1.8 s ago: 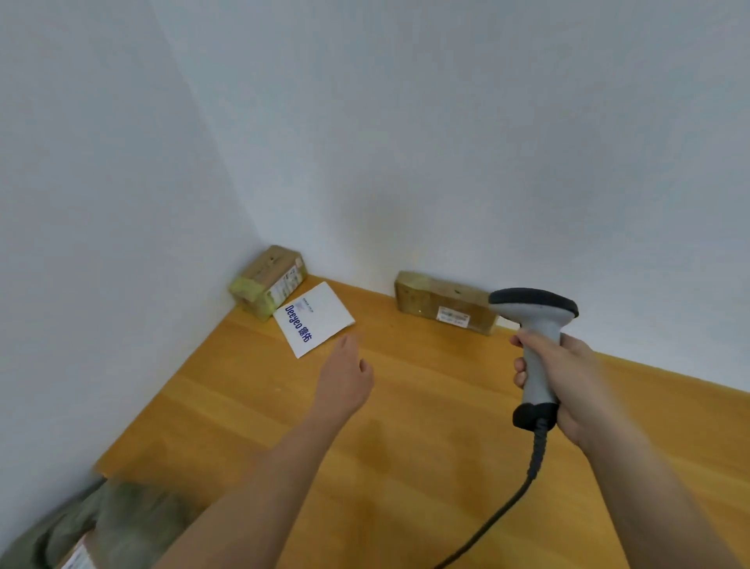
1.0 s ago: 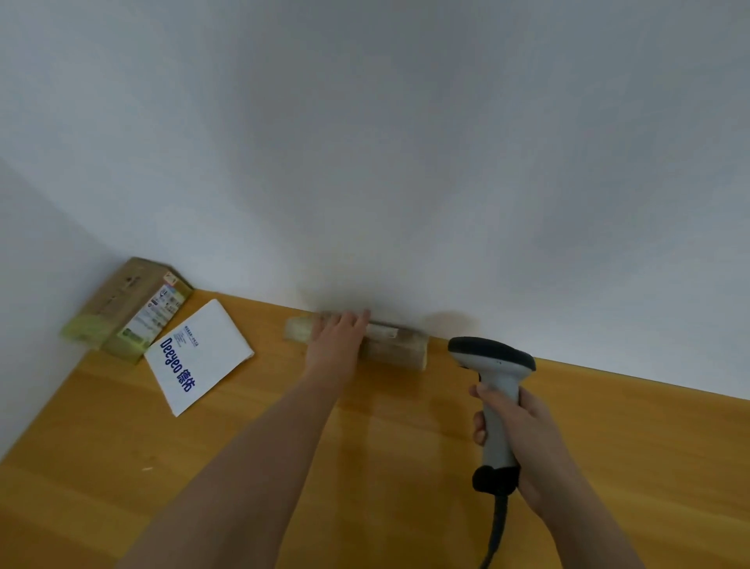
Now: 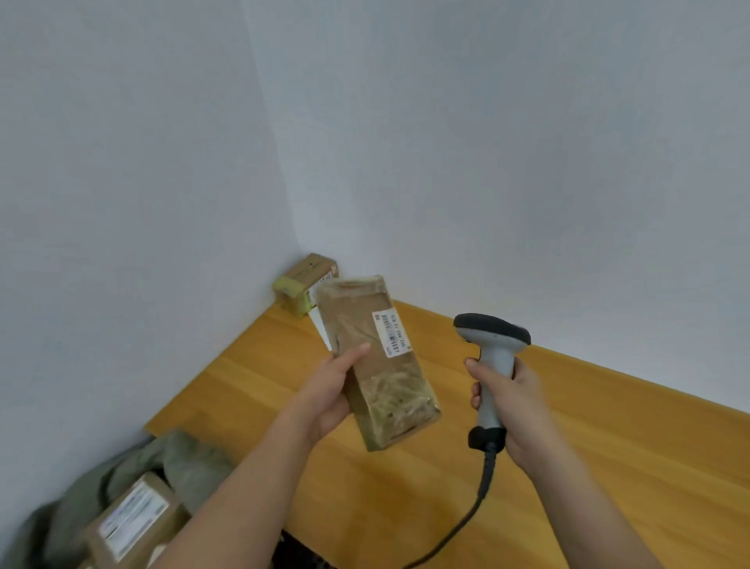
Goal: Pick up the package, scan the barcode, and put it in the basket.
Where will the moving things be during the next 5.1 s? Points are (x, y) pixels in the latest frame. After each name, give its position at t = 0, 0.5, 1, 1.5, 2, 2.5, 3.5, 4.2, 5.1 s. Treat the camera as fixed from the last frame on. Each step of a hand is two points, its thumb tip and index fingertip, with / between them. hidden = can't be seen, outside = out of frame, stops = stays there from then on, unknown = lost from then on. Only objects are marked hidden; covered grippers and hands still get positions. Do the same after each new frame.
grey barcode scanner: (493, 370) (446, 404) (488, 372) (518, 365) (495, 373) (443, 376) (439, 384) (432, 387) (239, 517)
flat brown taped box: (376, 361) (322, 401) (398, 363) (427, 404) (400, 363) (275, 393) (216, 414) (212, 428) outside
left hand: (373, 347)/(377, 344) (303, 362)/(322, 355) (395, 417)/(376, 400) (356, 381)/(352, 374) (315, 383)/(318, 386) (234, 434)/(231, 428) (188, 464)/(169, 459) (182, 481)/(163, 475) outside
right hand: (468, 357)/(472, 357) (401, 399)/(420, 388) (448, 365)/(463, 362) (486, 339)/(490, 352) (461, 358)/(470, 364) (427, 352)/(422, 373) (404, 349)/(395, 379) (397, 351)/(391, 385) (180, 505)/(201, 519)

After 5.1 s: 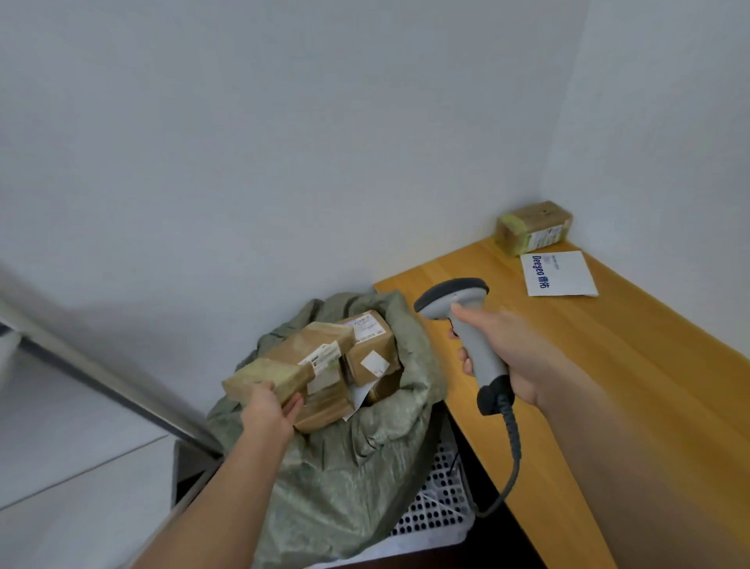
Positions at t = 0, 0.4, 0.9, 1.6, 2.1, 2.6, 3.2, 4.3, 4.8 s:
grey barcode scanner: (469, 334) (449, 337) (439, 345) (572, 282) (669, 257) (661, 281) (658, 290) (732, 283) (740, 282)
flat brown taped box: (293, 361) (318, 352) (297, 365) stops
white mailer envelope: (559, 273) (559, 273) (559, 273) (559, 273) (559, 273) (559, 273) (534, 306) (590, 271) (588, 323)
left hand: (275, 381)/(274, 383) (298, 384)/(314, 387) (300, 389)/(305, 410) (424, 290)/(427, 295) (532, 279)/(531, 271) (536, 295)/(545, 280) (524, 323)/(524, 332) (534, 261)/(519, 251) (559, 324)/(559, 313)
right hand: (445, 303)/(441, 325) (425, 316)/(427, 334) (416, 329)/(420, 344) (548, 267)/(554, 270) (655, 243)/(653, 249) (647, 271)/(646, 275) (643, 278)/(641, 283) (682, 277)/(706, 276) (698, 282)/(706, 276)

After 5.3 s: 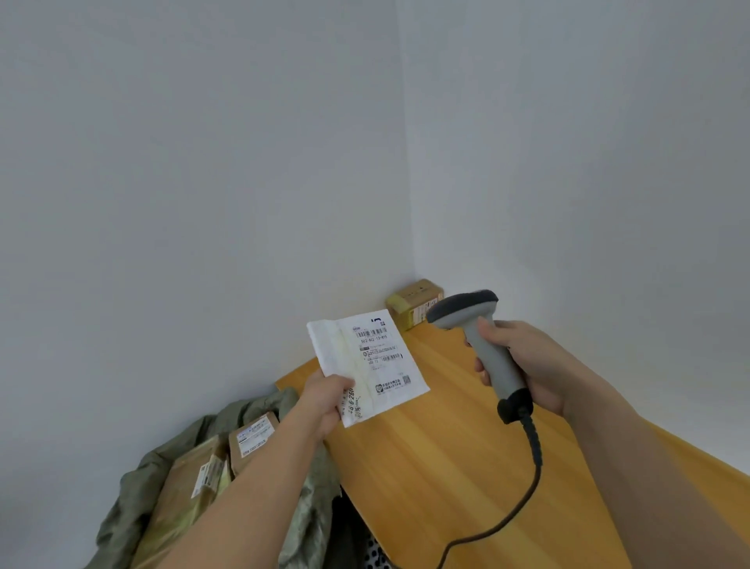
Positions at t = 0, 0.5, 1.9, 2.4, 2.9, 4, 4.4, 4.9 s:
grey barcode scanner: (485, 345) (474, 326) (527, 344) (453, 366) (343, 363) (332, 450) (352, 445) (422, 368)
white mailer envelope: (368, 366) (357, 357) (371, 372) (341, 393) (274, 405) (252, 470) (274, 486) (275, 480)
left hand: (351, 388)/(351, 368) (343, 383)/(341, 365) (355, 398)/(352, 386) (323, 425)/(321, 410) (253, 437)/(257, 422) (223, 496)/(231, 476) (249, 503)/(251, 473) (312, 368)/(303, 359)
right hand: (472, 319)/(463, 343) (457, 298)/(448, 315) (509, 310)/(497, 336) (435, 332)/(426, 360) (325, 335)/(322, 357) (313, 453)/(315, 447) (334, 441)/(335, 437) (399, 364)/(409, 358)

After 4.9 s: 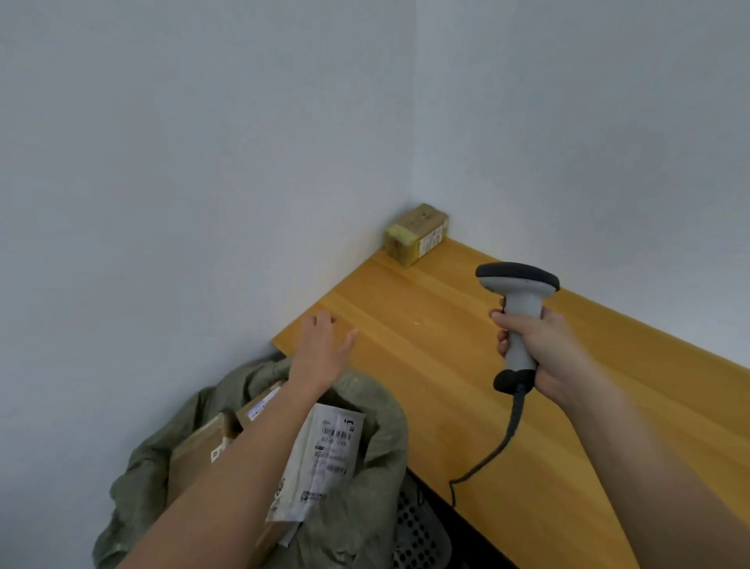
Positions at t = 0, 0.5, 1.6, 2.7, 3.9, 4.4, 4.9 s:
grey barcode scanner: (520, 317) (536, 238) (526, 274) (498, 306) (695, 340) (724, 346) (735, 356)
small box with yellow tape: (415, 233) (415, 233) (427, 260) (354, 298) (305, 374) (327, 372) (342, 372)
left hand: (354, 327)/(334, 316) (411, 253)/(400, 243) (425, 283)/(408, 264) (363, 337)/(329, 326) (346, 415)/(295, 395) (361, 412)/(338, 388) (366, 414)/(356, 392)
right hand: (490, 315)/(494, 305) (513, 237)/(515, 234) (509, 272)/(509, 271) (485, 277)/(467, 292) (697, 264)/(605, 336) (736, 269)/(637, 328) (740, 277)/(645, 341)

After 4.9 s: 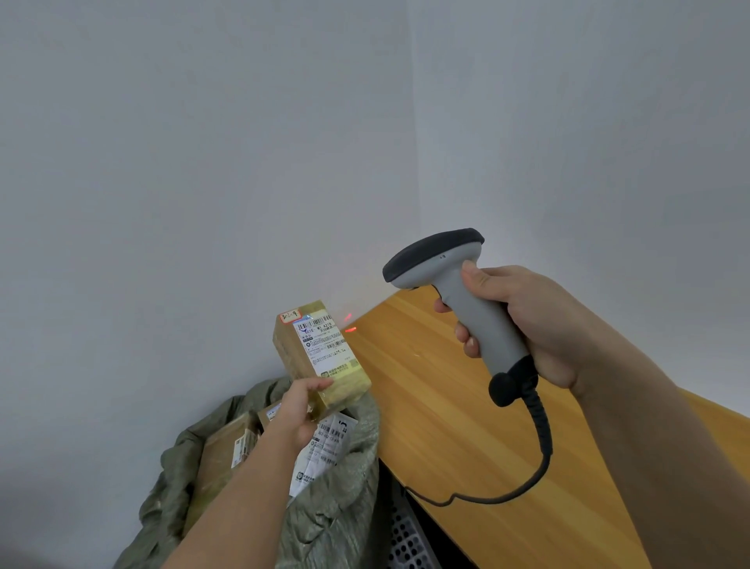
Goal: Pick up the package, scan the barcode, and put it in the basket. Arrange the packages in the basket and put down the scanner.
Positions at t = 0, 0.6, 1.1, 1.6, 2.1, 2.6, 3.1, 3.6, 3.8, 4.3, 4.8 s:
grey barcode scanner: (469, 305) (484, 309) (461, 328) (416, 338) (368, 327) (357, 405) (371, 405) (389, 406) (380, 400) (364, 382) (333, 399)
small box with yellow tape: (321, 357) (315, 369) (315, 387) (281, 414) (268, 397) (260, 404) (291, 421) (301, 436) (307, 465) (314, 467) (314, 467)
green woven sack: (270, 483) (270, 483) (270, 483) (270, 483) (270, 483) (270, 483) (151, 457) (192, 431) (191, 416) (191, 425) (202, 450)
left hand: (336, 389)/(332, 375) (335, 398)/(330, 387) (329, 420)/(326, 403) (298, 448)/(296, 431) (271, 431)/(273, 417) (238, 422)/(224, 409) (250, 441)/(263, 395) (272, 447)/(293, 416) (288, 474)/(316, 440) (199, 449)/(185, 453) (178, 500)/(185, 498)
right hand: (454, 264)/(436, 302) (470, 265)/(452, 309) (447, 286)/(433, 328) (394, 298)/(386, 339) (351, 293)/(341, 319) (338, 411)/(341, 409) (349, 402)/(353, 401) (366, 399)/(373, 398) (355, 397)/(362, 396) (339, 384)/(346, 389) (308, 409)/(317, 416)

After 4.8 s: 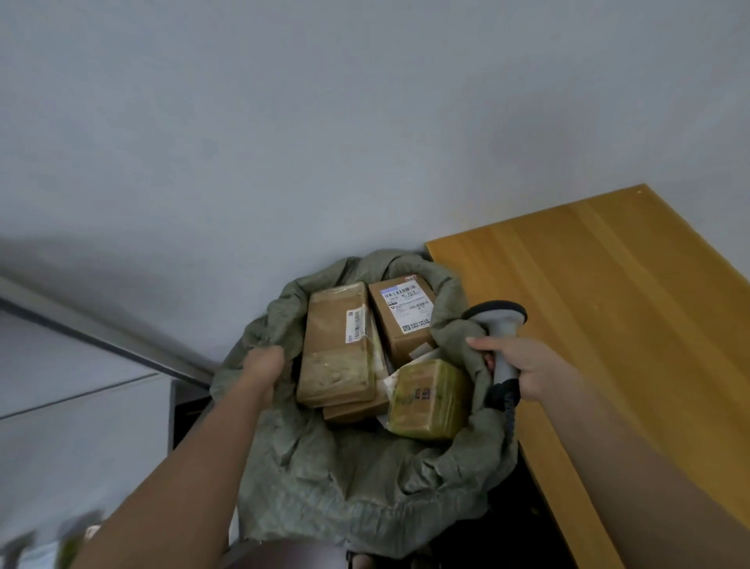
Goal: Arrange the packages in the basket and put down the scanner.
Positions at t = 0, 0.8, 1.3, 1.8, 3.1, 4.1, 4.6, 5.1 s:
grey barcode scanner: (500, 346) (564, 250) (443, 306) (470, 307) (574, 251) (575, 331) (593, 336) outside
green woven sack: (363, 422) (339, 391) (321, 412) (313, 425) (315, 382) (347, 418) (344, 415) (374, 392)
left hand: (280, 358)/(286, 357) (155, 300)/(173, 307) (196, 393)/(200, 396) (178, 302)/(168, 312) (113, 115)/(139, 117) (292, 367)/(305, 368) (340, 308)/(345, 294) (483, 227)/(501, 222)
right hand: (461, 343)/(467, 353) (521, 237)/(541, 251) (406, 302)/(419, 304) (436, 295)/(443, 298) (522, 236)/(525, 236) (527, 309)/(527, 311) (553, 313)/(552, 306) (720, 335)/(748, 327)

